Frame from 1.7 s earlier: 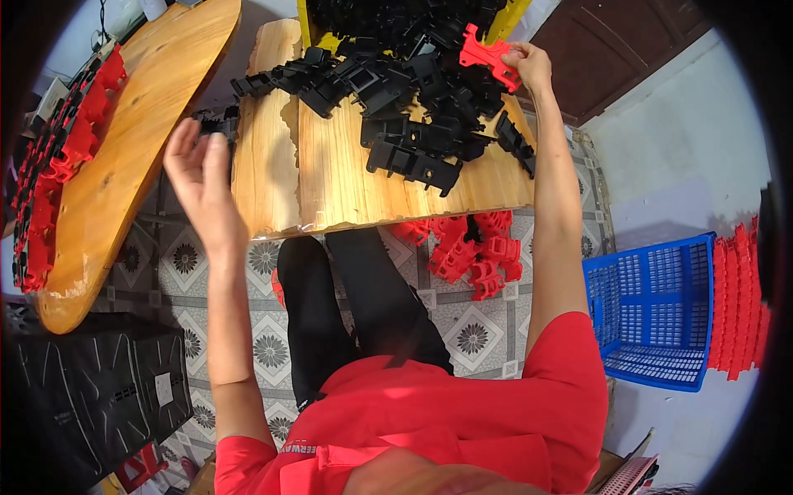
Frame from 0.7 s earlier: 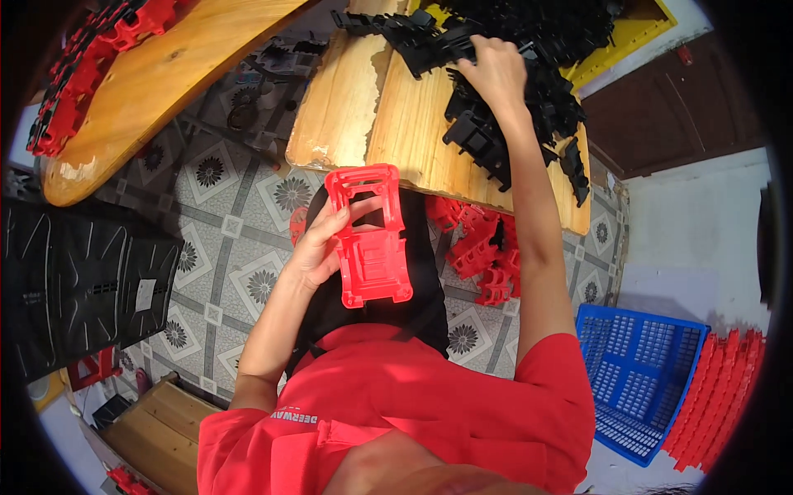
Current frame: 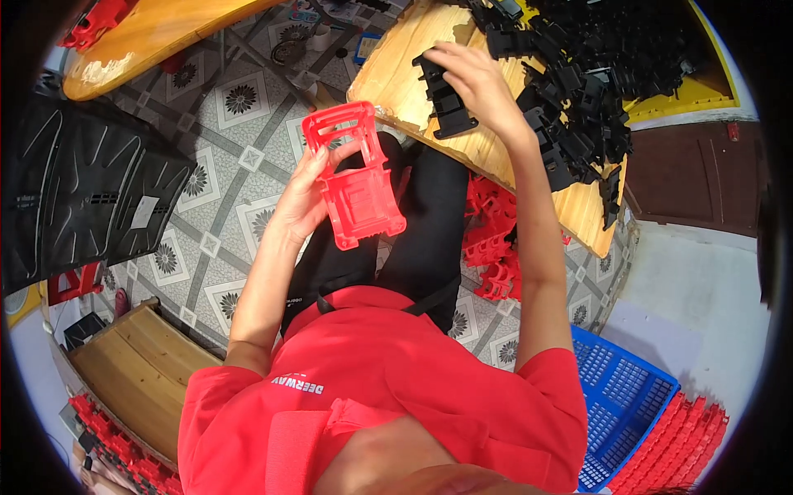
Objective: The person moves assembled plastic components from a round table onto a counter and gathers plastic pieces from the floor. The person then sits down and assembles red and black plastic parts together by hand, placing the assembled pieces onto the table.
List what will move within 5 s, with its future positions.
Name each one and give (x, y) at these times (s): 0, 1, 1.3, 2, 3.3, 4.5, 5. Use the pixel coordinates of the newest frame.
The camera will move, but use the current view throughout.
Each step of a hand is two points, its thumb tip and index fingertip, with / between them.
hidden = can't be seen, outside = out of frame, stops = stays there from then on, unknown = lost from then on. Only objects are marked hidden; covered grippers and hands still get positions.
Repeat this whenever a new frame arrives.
red plastic toy car shell: (353, 176) (380, 145) (369, 149) (370, 79) hidden hidden hidden
black plastic toy car chassis: (446, 94) (405, 121) (389, 128) (367, 73) hidden hidden hidden
stack of red plastic car shells: hidden hidden hidden hidden hidden (534, 269) (451, 84)
left hand: (324, 149)/(339, 127) (352, 115)/(330, 74) (347, 127)/(322, 76) (317, 37)/(330, 28) unknown
right hand: (451, 66)/(437, 53) (417, 155)/(441, 150) (400, 168)/(427, 162) (444, 103)/(438, 53) (443, 247)/(443, 235) (530, 275)/(564, 284) (483, 84)/(532, 60)

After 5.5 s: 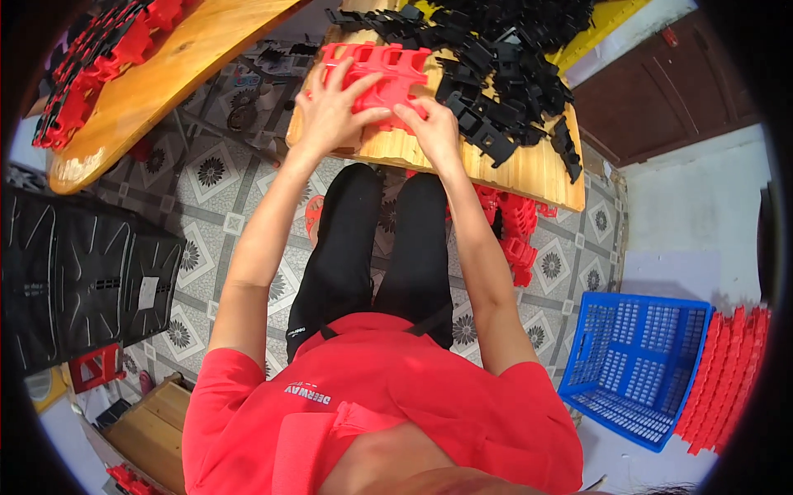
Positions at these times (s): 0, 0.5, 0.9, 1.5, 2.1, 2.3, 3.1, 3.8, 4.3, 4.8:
red plastic toy car shell: hidden (457, 60) (374, 140) (393, 182) (386, 198) (383, 202) (192, 117) hidden hidden hidden
black plastic toy car chassis: (483, 134) (483, 134) (483, 134) (472, 180) (412, 192) (408, 197) (202, 96) hidden hidden hidden
red plastic toy car shell: hidden hidden hidden hidden hidden hidden hidden hidden (418, 89) (437, 121)
left hand: (385, 113)/(376, 71) (398, 104)/(387, 62) (362, 142)/(343, 107) (377, 194)/(356, 141) (390, 210)/(362, 144) (402, 214)/(364, 142) (188, 135)/(132, 130) (165, 55)/(115, 70) (371, 91)/(377, 81) (401, 101)/(375, 78)
right hand: (402, 105)/(416, 101) (457, 89)/(470, 82) (468, 163)/(478, 147) (479, 207)/(489, 185) (416, 234)/(427, 208) (426, 216)/(444, 188) (245, 120)/(261, 70) (377, 109)/(400, 88) (433, 118)/(432, 105) (463, 153)/(465, 137)

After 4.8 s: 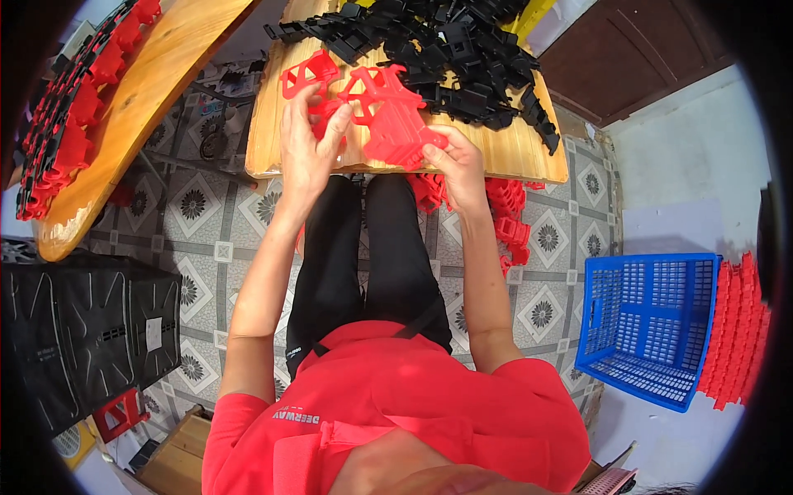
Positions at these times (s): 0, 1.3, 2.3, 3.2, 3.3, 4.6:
red plastic toy car shell: (390, 118) (368, 163) (340, 152) (340, 171) (340, 171) (292, 122)
black plastic toy car chassis: hidden hidden (404, 118) (364, 153) (364, 153) (298, 115)
left hand: (345, 106)/(316, 87) (313, 156)/(357, 141) (324, 168)/(274, 129) (333, 177)/(278, 125) (333, 177)/(278, 125) (266, 94)/(257, 80)
right hand: (422, 146)/(422, 128) (491, 54)/(490, 47) (418, 167)/(430, 135) (383, 193)/(404, 171) (383, 193)/(404, 171) (334, 152)/(338, 102)

